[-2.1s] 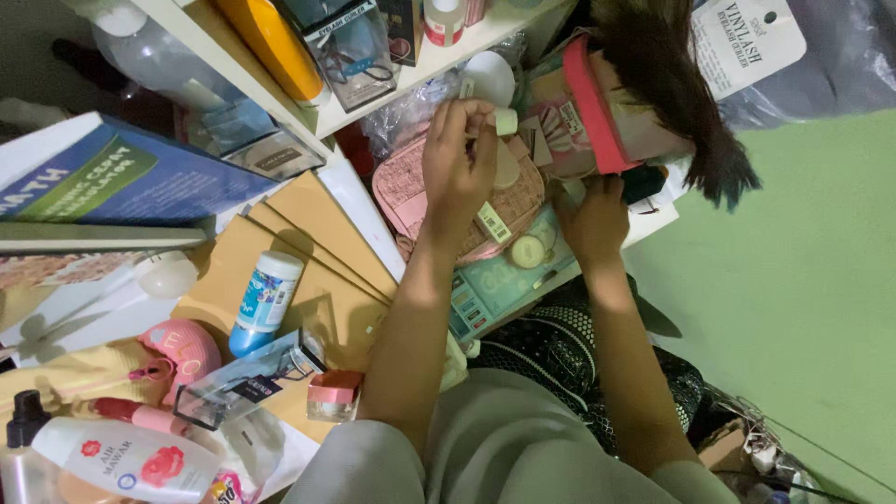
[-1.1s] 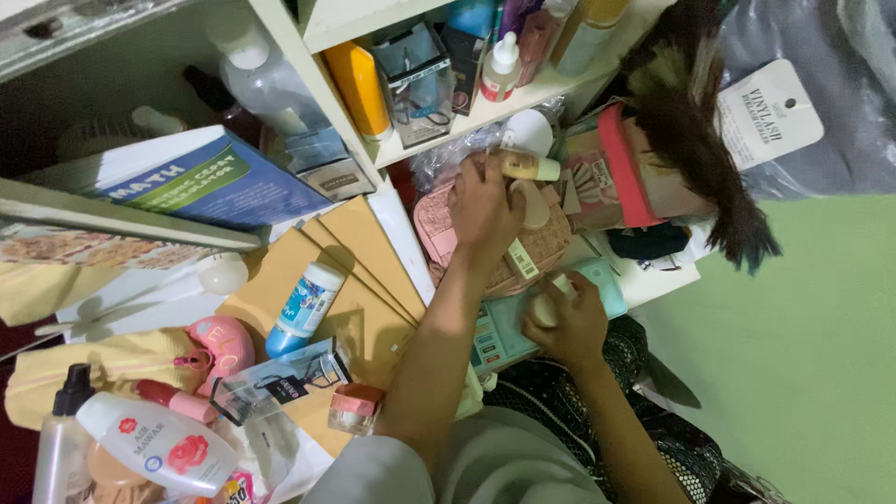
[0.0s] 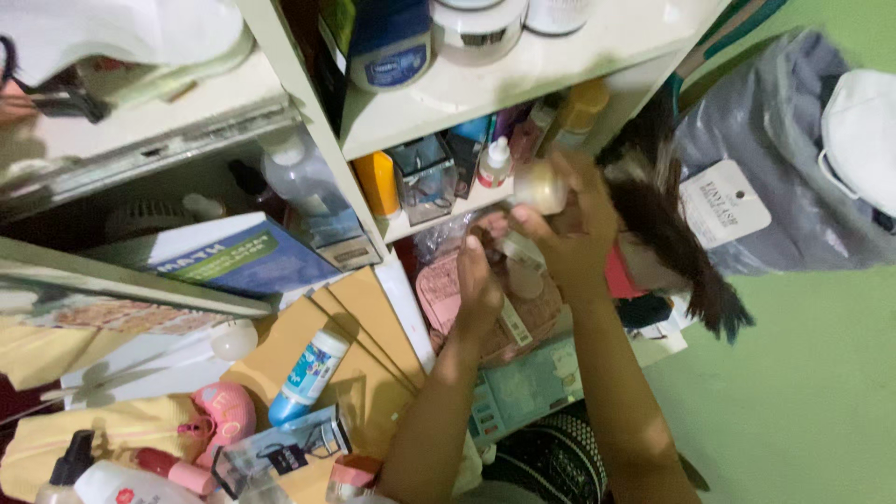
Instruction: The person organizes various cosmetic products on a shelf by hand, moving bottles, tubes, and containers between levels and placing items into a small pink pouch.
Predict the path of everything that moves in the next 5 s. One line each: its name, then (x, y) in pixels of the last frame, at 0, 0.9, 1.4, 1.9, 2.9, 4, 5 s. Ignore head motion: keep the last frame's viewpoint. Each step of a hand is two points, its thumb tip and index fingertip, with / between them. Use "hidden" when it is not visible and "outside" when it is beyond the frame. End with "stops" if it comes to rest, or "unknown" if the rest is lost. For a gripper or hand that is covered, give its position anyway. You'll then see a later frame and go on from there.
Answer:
small round cream-colored jar: (540, 186) outside outside stops
long slim white box: (512, 322) (512, 322) (512, 322) (512, 322) (506, 302) (596, 130) outside
left hand: (467, 238)/(498, 216) (481, 235)/(515, 229) (485, 237)/(516, 231) (522, 253)/(508, 227) (521, 347)/(509, 321) (589, 198)/(573, 133) outside
right hand: (515, 209)/(554, 157) outside outside (542, 261)/(552, 227) (525, 335)/(525, 321) (548, 212)/(571, 156) (710, 14)/outside

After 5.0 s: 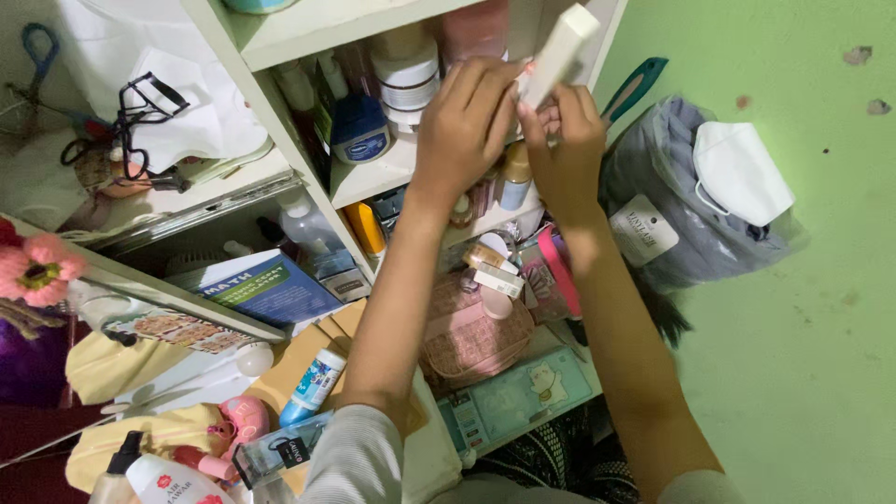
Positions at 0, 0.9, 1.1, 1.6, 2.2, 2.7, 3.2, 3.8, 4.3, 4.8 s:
long slim white box: (556, 59) outside outside outside outside outside outside outside outside outside
left hand: (511, 97)/(514, 69) outside outside outside outside outside outside outside outside outside
right hand: (526, 108)/(538, 90) outside outside outside outside outside outside (434, 10)/outside outside/(484, 10) outside/(503, 13)

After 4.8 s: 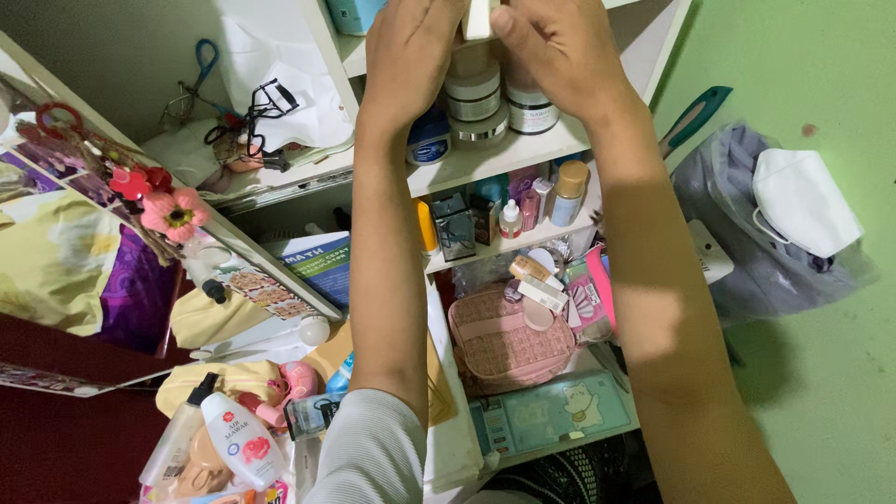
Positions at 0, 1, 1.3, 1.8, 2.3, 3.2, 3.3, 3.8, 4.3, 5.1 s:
long slim white box: (479, 18) hidden hidden outside outside outside outside hidden hidden outside
short white box: (542, 294) (542, 294) (542, 294) (542, 294) (542, 294) (542, 294) (542, 294) (542, 294) (548, 294) (511, 212)
left hand: outside/(453, 13) outside outside outside outside outside outside (534, 148)/(528, 152) (529, 298)/(539, 273) (502, 234)/(513, 207)
right hand: (497, 21)/(541, 44) outside outside outside outside outside outside (595, 234)/(597, 232) (556, 312)/(561, 289) (524, 229)/(520, 196)

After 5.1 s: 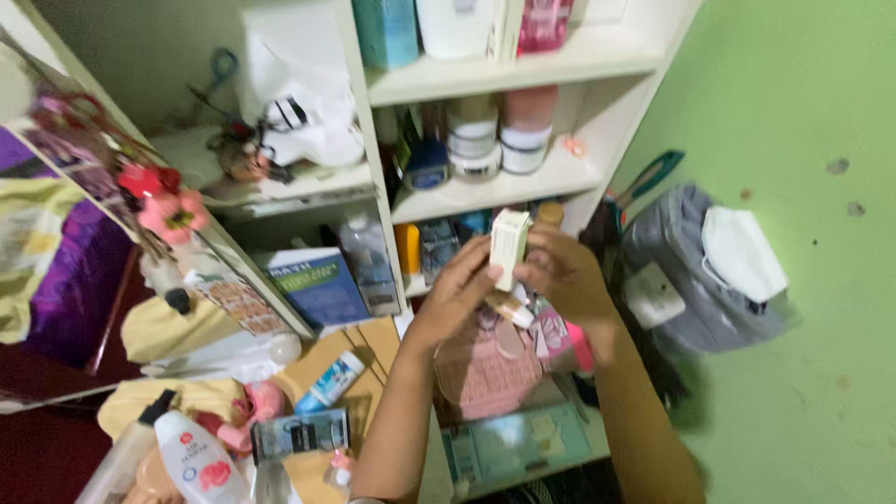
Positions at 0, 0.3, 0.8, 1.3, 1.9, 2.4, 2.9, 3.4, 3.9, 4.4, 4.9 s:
short white box: (508, 248) (497, 84) (485, 9) (472, 11) outside stops
beige tube with white cap: (508, 307) (508, 307) (508, 307) (508, 307) (508, 307) (508, 307) (511, 307) (512, 310) (510, 298) (514, 260) (556, 142)
left hand: (501, 267)/(511, 243) (491, 123)/(483, 73) (492, 50)/(463, 19) (457, 58)/(449, 34) (456, 57)/(443, 28) (484, 174)/(444, 114) (496, 311)/(496, 301) (494, 323)/(498, 294) (506, 311)/(499, 286) (507, 274)/(500, 247) (543, 152)/(544, 139)
right hand: (518, 264)/(516, 233) (512, 121)/(511, 96) (490, 75)/(502, 18) (477, 69)/(488, 56) (477, 55)/(495, 57) (490, 111)/(503, 100) (527, 319)/(534, 306) (511, 313)/(523, 301) (499, 311)/(507, 287) (517, 267)/(518, 256) (555, 153)/(571, 136)

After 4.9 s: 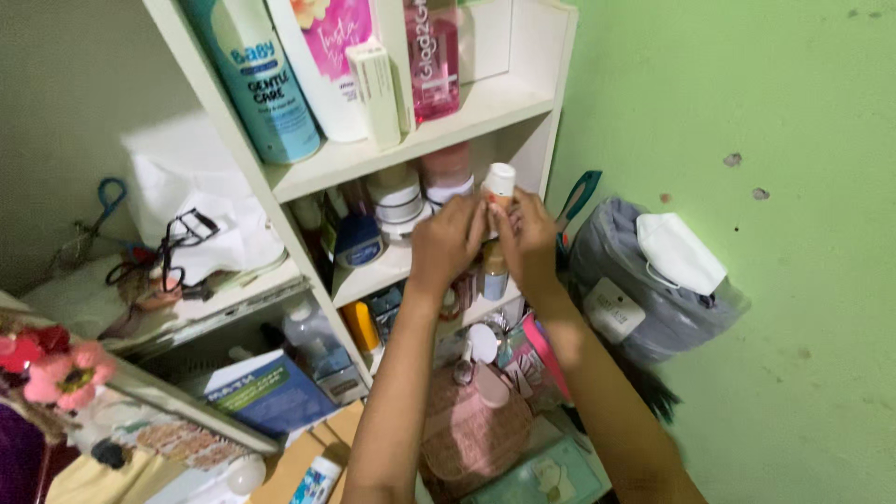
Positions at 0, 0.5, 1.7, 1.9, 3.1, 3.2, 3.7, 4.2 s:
beige tube with white cap: (497, 195) (483, 174) hidden hidden (479, 184) stops
round powder jar with white lid: (482, 342) (482, 342) (482, 342) (482, 342) (504, 332) (506, 324) (503, 143) (503, 67)
left hand: (486, 211)/(484, 197) (485, 219)/(478, 197) (501, 351)/(498, 338) (484, 367)/(467, 339) (503, 362)/(469, 323) (503, 358)/(468, 317) (495, 210)/(460, 148) (497, 144)/(472, 74)
right hand: (497, 207)/(510, 189) (487, 195)/(495, 175) (505, 367)/(505, 343) (499, 362)/(504, 337) (510, 334)/(520, 304) (510, 327)/(520, 291) (499, 183)/(530, 105) (497, 88)/(523, 54)

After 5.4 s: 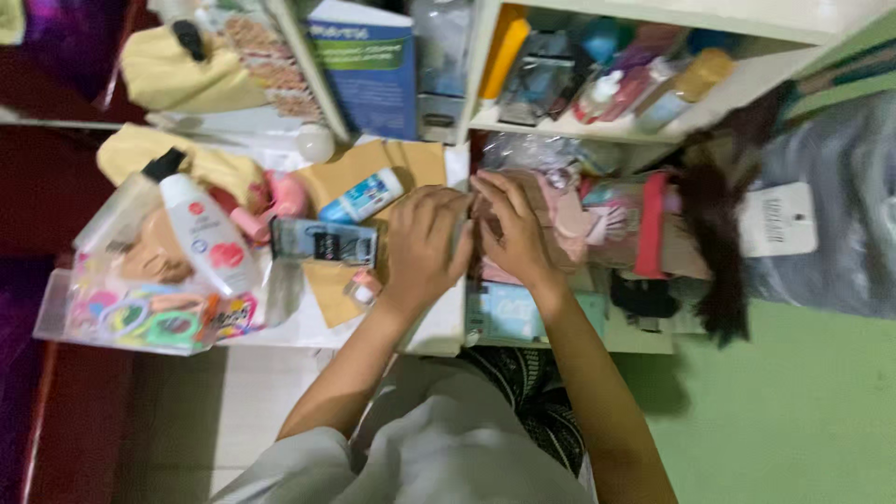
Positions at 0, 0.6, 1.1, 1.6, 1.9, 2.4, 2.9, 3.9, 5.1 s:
clear eyelash curler box: (323, 242) (353, 255) (415, 221) (535, 235) (630, 209) (875, 68) outside outside hidden
left hand: (470, 223)/(465, 193) (324, 252)/(320, 242) (349, 246)/(350, 240) (513, 264)/(520, 193) (609, 247)/(610, 176) (773, 141)/(835, 50) (852, 17)/outside outside (395, 305)/(383, 280)
right hand: (482, 220)/(478, 176) (366, 271)/(340, 230) (421, 257)/(437, 204) (543, 266)/(574, 199) (622, 243)/(709, 199) (829, 92)/outside outside outside (414, 265)/(402, 243)

